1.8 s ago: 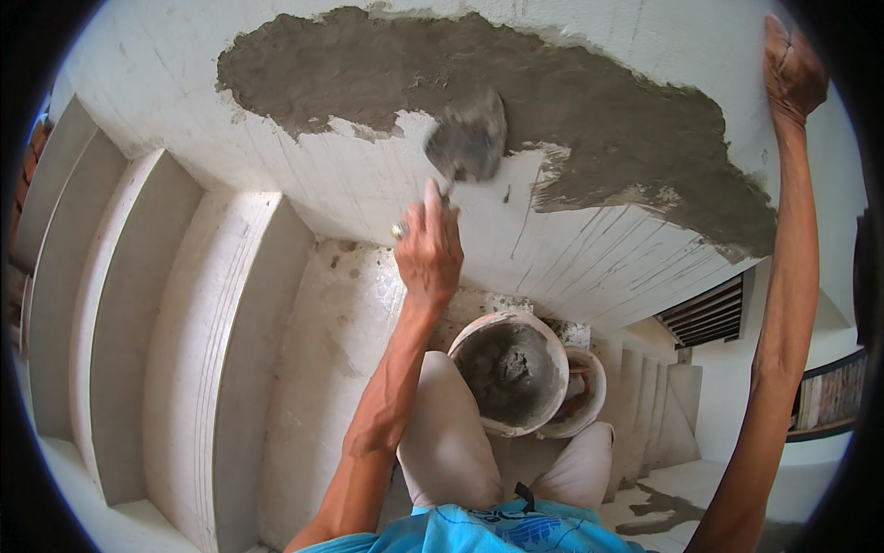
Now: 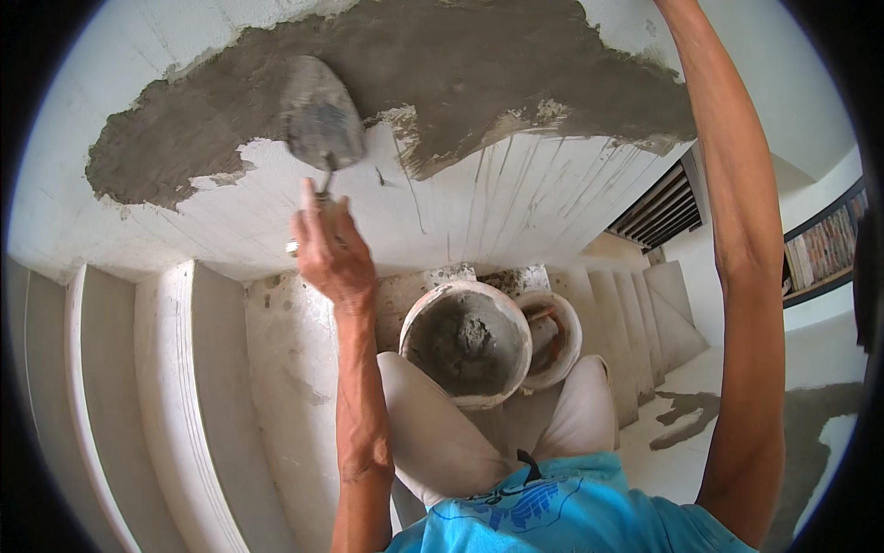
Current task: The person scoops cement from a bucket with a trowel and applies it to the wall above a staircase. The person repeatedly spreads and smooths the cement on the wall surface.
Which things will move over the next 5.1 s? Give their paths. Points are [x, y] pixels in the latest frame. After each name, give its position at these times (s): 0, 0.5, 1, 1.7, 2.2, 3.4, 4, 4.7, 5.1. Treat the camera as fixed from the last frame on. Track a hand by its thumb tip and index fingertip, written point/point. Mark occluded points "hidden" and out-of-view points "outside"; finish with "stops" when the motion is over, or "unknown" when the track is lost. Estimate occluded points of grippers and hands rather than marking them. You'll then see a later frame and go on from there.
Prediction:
metal trowel with wooden handle: [326, 138] [461, 239] [343, 224] [494, 239] [563, 186] [577, 169] [557, 152] [540, 165] [562, 125]
left hand: [343, 206]/[313, 181] [417, 289]/[417, 247] [384, 278]/[369, 251] [509, 308]/[495, 280] [202, 371]/[180, 362] [173, 381]/[156, 388] stops

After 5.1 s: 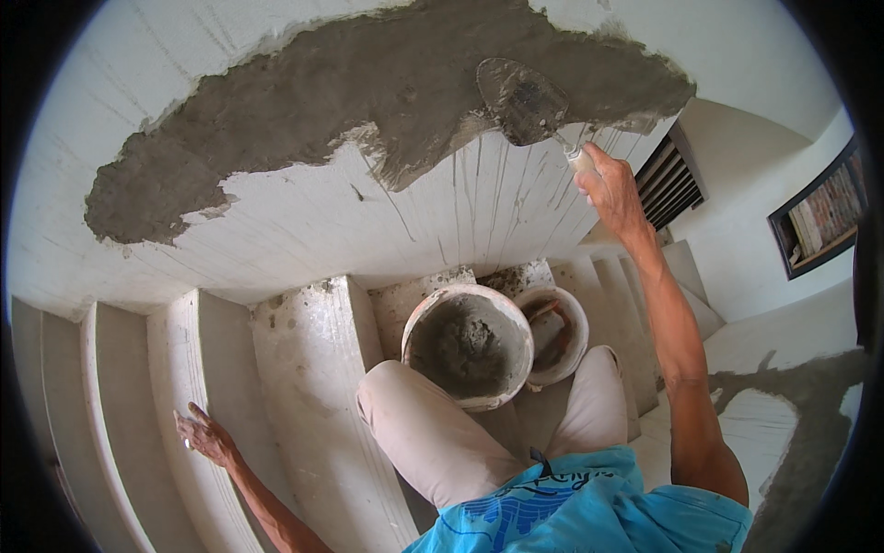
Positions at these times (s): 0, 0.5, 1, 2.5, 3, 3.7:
metal trowel with wooden handle: [536, 116] [536, 120] [534, 143] [474, 353] [472, 351] [501, 322]
right hand: [574, 178]/[580, 168] [584, 181]/[583, 165] [584, 193]/[587, 189] [509, 345]/[493, 334] [526, 343]/[504, 330] [535, 335]/[540, 319]

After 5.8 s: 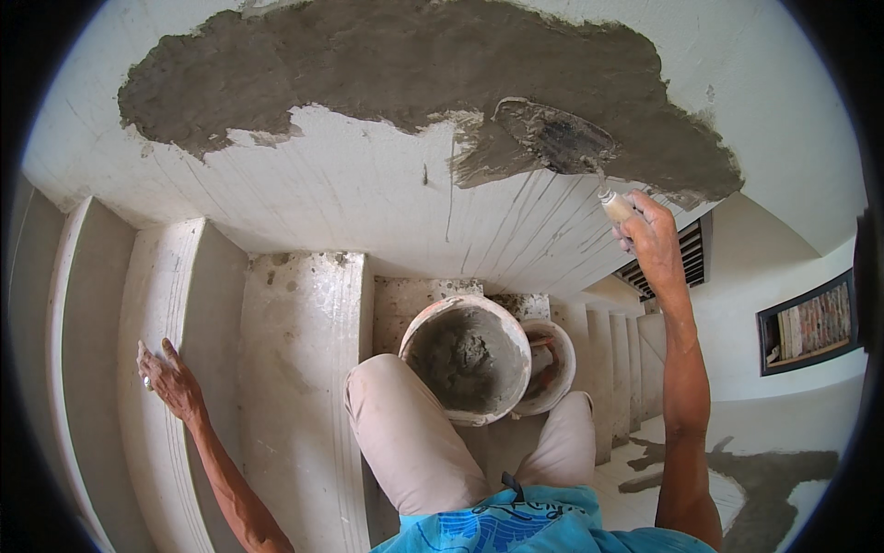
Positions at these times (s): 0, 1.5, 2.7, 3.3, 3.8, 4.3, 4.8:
metal trowel with wooden handle: [572, 152] [568, 137] [575, 141] [582, 171] [576, 146] [612, 134] [604, 114]
right hand: [627, 217]/[618, 214] [620, 211]/[609, 204] [633, 222]/[617, 209] [623, 240]/[615, 228] [619, 216]/[622, 200] [650, 211]/[644, 193] [649, 195]/[644, 175]

